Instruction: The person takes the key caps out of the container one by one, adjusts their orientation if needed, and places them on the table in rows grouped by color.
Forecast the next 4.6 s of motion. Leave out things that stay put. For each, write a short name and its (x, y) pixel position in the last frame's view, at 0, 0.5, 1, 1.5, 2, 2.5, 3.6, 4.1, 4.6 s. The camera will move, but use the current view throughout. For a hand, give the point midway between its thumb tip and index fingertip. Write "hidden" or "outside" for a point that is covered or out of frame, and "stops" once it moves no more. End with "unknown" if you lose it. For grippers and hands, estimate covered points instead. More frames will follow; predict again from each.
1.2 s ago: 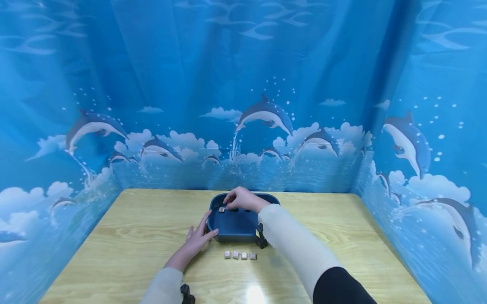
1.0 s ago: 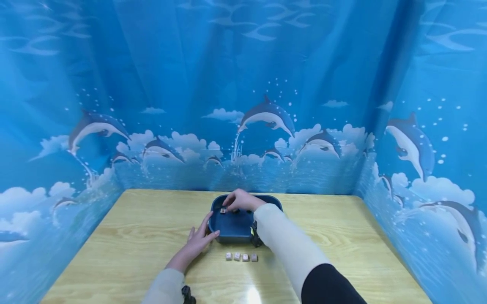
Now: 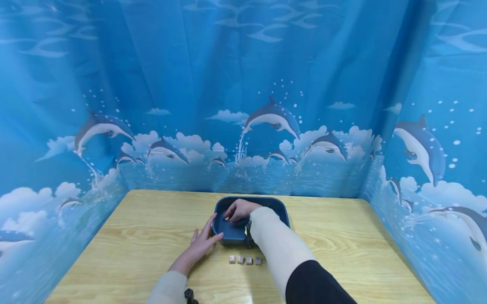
pale pink key cap: (228, 219) (228, 221) (232, 221) (245, 216) (251, 219) (259, 223) (267, 258) stops
right hand: (226, 220) (227, 224) (233, 223) (243, 217) (248, 221) (257, 225) (266, 261) stops

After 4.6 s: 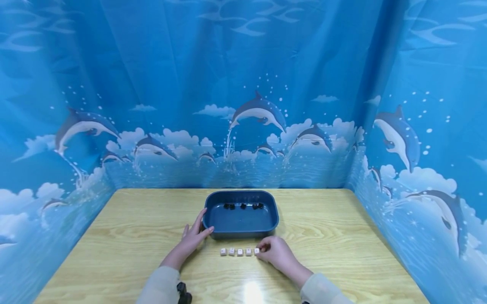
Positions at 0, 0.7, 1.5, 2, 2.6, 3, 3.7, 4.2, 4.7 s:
right hand: (255, 254) (259, 251) (253, 208) (244, 205) (240, 209) (241, 214) (243, 207) (239, 205) (238, 214)

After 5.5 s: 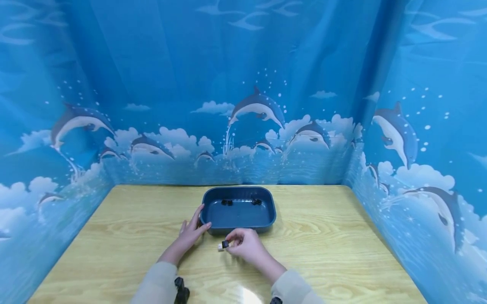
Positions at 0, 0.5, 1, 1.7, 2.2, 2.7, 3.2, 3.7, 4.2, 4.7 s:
black key cap: (225, 244) (220, 255) stops
black key cap: (230, 203) (230, 203) (230, 203) (230, 203) (230, 203) (230, 203) (230, 203) (232, 208) (237, 211) (235, 206)
right hand: (225, 246) (218, 256) (219, 257) (222, 242) (228, 206) (229, 197) (228, 204) (229, 212) (236, 213) (234, 208)

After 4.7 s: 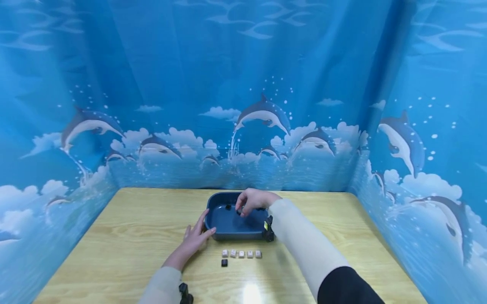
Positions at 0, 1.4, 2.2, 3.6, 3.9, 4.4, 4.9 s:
black key cap: (240, 211) (238, 236) (235, 259) (233, 263) stops
right hand: (239, 214) (238, 239) (234, 261) (234, 261) (238, 244) (234, 209) (225, 201)

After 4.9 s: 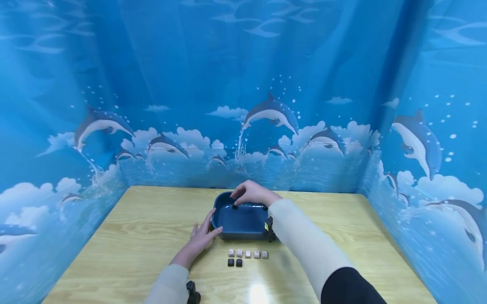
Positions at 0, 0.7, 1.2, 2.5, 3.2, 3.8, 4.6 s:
black key cap: (235, 207) (236, 208) (238, 213) (256, 210) (259, 218) (262, 218) (258, 212)
right hand: (232, 201) (233, 210) (232, 217) (256, 211) (259, 219) (261, 218) (256, 214)

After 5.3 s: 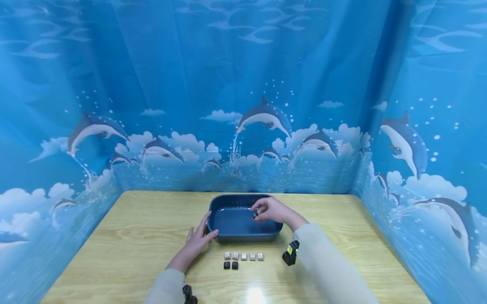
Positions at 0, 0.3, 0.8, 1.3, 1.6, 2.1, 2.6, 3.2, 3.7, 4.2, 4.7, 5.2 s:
black key cap: (255, 215) (256, 221) (251, 236) (247, 252) (245, 258) (244, 264) stops
right hand: (252, 215) (254, 221) (250, 238) (246, 254) (244, 260) (242, 266) (242, 268) (250, 242) (255, 216) (254, 207) (254, 212) (252, 218)

